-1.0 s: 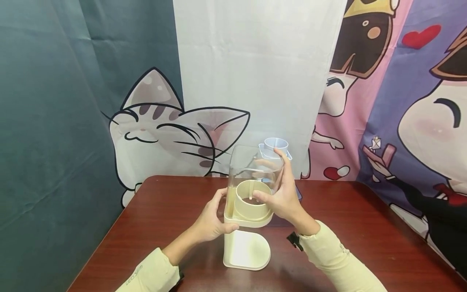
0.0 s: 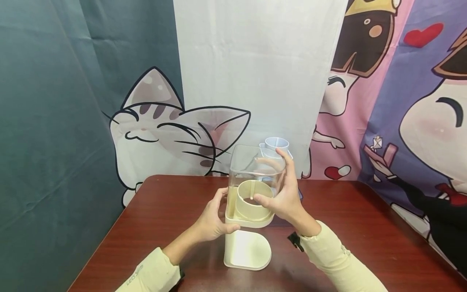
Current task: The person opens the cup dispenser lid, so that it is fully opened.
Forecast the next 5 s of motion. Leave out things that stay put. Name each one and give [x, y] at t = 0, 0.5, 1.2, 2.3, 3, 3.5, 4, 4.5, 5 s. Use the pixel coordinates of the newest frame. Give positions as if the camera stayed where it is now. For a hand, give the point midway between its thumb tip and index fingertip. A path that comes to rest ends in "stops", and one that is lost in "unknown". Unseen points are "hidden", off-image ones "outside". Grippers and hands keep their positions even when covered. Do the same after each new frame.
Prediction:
clear plastic dispenser lid: [255, 180] [257, 179] [260, 177] [289, 170] [300, 175] [304, 179] [306, 182] [304, 186] [298, 189]
cream cup dispenser stand: [245, 225] [246, 224] [246, 224] [246, 223] [245, 224] [241, 224] [238, 222] [234, 219] [230, 214]
left hand: [237, 210] [237, 208] [237, 207] [236, 206] [234, 206] [231, 203] [225, 202] [218, 197] [210, 191]
right hand: [265, 171] [267, 169] [270, 165] [304, 157] [317, 164] [317, 168] [323, 172] [322, 175] [316, 178]

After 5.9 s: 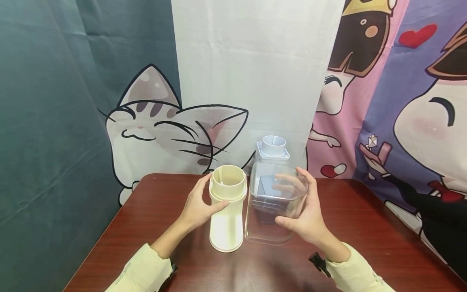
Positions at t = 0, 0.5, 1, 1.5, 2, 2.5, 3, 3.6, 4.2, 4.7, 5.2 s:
clear plastic dispenser lid: [274, 202] [263, 210] [251, 214] [244, 209] [238, 210] [234, 209] [234, 205] [231, 203] [231, 201] [231, 198] [228, 198]
cream cup dispenser stand: [227, 208] [228, 202] [227, 194] [226, 187] [226, 181] [226, 176] [226, 172] [226, 169] stops
left hand: [219, 188] [220, 182] [219, 175] [218, 169] [217, 164] [218, 159] [218, 155] [218, 153] unknown
right hand: [286, 193] [272, 200] [261, 204] [254, 201] [246, 202] [242, 201] [241, 197] [238, 195] [239, 191] stops

